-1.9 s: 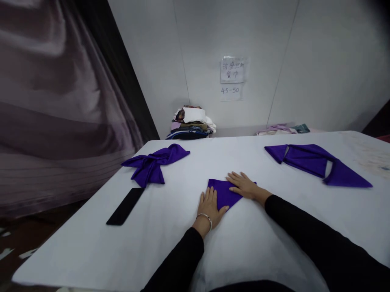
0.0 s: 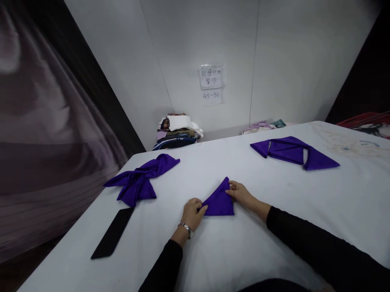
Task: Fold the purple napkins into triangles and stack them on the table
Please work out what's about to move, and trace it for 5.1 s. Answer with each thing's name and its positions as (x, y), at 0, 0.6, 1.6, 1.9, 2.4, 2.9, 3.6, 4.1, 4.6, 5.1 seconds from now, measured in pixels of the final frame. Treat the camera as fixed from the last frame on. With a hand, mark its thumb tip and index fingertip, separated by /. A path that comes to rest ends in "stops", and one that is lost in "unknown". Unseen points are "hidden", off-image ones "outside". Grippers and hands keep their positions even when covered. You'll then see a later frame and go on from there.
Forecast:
left hand: (206, 205)/(203, 215) (206, 203)/(204, 212) (203, 202)/(202, 211) (201, 204)/(202, 211) (195, 211)/(197, 216) (196, 210)/(197, 215) (223, 210)/(218, 194) (226, 212)/(218, 194) stops
right hand: (225, 191)/(225, 185) (227, 185)/(224, 175) (227, 184)/(224, 175) (227, 182)/(224, 178) (227, 181)/(224, 182) (222, 180)/(225, 185) (225, 181)/(226, 183) (211, 198)/(208, 186) (218, 181)/(217, 173) (213, 200)/(211, 187)

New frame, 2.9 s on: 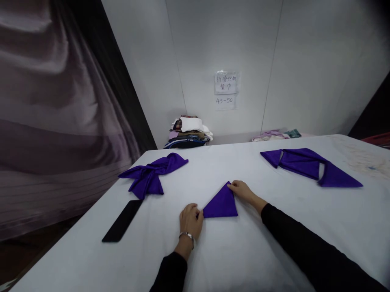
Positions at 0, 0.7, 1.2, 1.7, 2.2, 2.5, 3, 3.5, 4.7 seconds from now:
left hand: (200, 212)/(201, 217) (227, 215)/(223, 199) (230, 218)/(223, 199) (230, 218)/(223, 200) (232, 220)/(223, 200) (209, 226)/(203, 208) (200, 213)/(203, 210) (217, 208)/(213, 197) (224, 216)/(217, 199)
right hand: (228, 185)/(231, 190) (231, 187)/(232, 189) (216, 201)/(213, 189) (224, 185)/(224, 177) (218, 204)/(216, 191) (218, 203)/(217, 190) (217, 204)/(216, 190) (216, 202)/(215, 188) (238, 195)/(227, 185)

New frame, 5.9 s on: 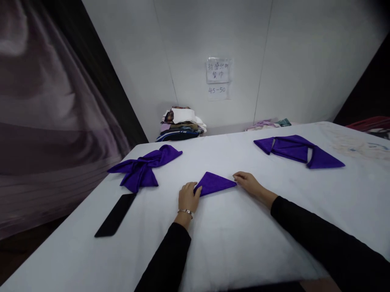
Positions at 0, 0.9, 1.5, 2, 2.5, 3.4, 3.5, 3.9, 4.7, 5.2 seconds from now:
left hand: (201, 187)/(199, 183) (210, 192)/(211, 185) (211, 194)/(210, 184) (196, 201)/(195, 190) (190, 200)/(193, 196) (217, 183)/(213, 173) (216, 182)/(211, 172) (215, 183)/(209, 172) (212, 183)/(210, 173) (205, 174)/(200, 171)
right hand: (235, 177)/(232, 179) (236, 184)/(232, 185) (212, 195)/(209, 179) (219, 193)/(215, 178) (219, 194)/(217, 179) (218, 193)/(215, 176) (217, 193)/(216, 175) (231, 192)/(228, 174) (224, 191)/(221, 173) (225, 192)/(222, 173)

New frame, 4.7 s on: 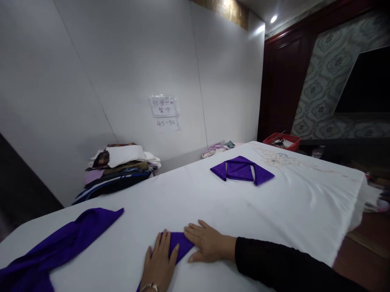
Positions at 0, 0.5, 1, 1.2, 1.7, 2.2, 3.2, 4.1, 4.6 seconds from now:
purple triangular napkin: (174, 246) (170, 248) (166, 228) (182, 232) (212, 260) (212, 275) (209, 277) (209, 279) (209, 283)
left hand: (174, 249)/(170, 233) (162, 239)/(156, 235) (163, 224)/(161, 228) (191, 238)/(192, 243) (218, 285)/(211, 261) (206, 239)/(207, 237) (204, 241)/(204, 242) (206, 243)/(204, 244) (207, 247)/(207, 249)
right hand: (189, 265)/(183, 232) (191, 266)/(184, 232) (196, 244)/(192, 225) (210, 218)/(196, 233) (211, 254)/(207, 246) (210, 265)/(200, 247) (213, 240)/(205, 241) (214, 240)/(205, 236) (210, 243)/(207, 241)

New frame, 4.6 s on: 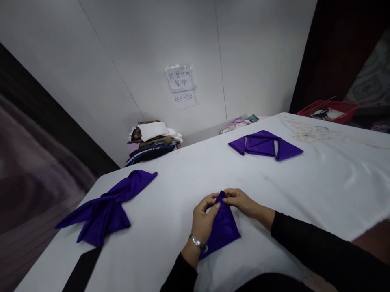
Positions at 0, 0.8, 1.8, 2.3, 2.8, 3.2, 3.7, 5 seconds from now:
left hand: (219, 204)/(220, 205) (223, 197)/(221, 199) (221, 199)/(219, 195) (221, 201)/(220, 196) (217, 197)/(218, 199) (217, 199)/(219, 199) (217, 199)/(219, 193) (215, 197)/(218, 194)
right hand: (223, 201)/(220, 200) (224, 189)/(223, 202) (220, 197)/(223, 198) (218, 197)/(221, 200) (221, 194)/(219, 194) (221, 196)/(220, 201) stops

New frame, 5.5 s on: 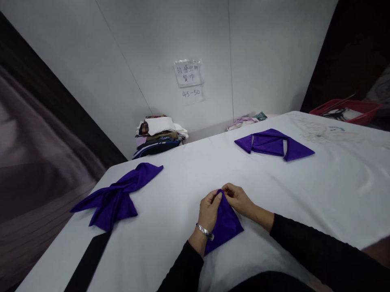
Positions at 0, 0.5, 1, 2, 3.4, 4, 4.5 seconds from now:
purple triangular napkin: (225, 223) (223, 220) (221, 219) (231, 216) (269, 160) stops
left hand: (223, 194)/(224, 190) (218, 190)/(222, 190) (213, 185)/(215, 185) (228, 210)/(226, 208) (224, 188)/(223, 189) stops
right hand: (222, 195)/(222, 195) (224, 195)/(221, 194) (223, 204)/(223, 204) (236, 192)/(235, 194) (283, 160)/(288, 159) (285, 159)/(287, 160) (286, 157)/(289, 158)

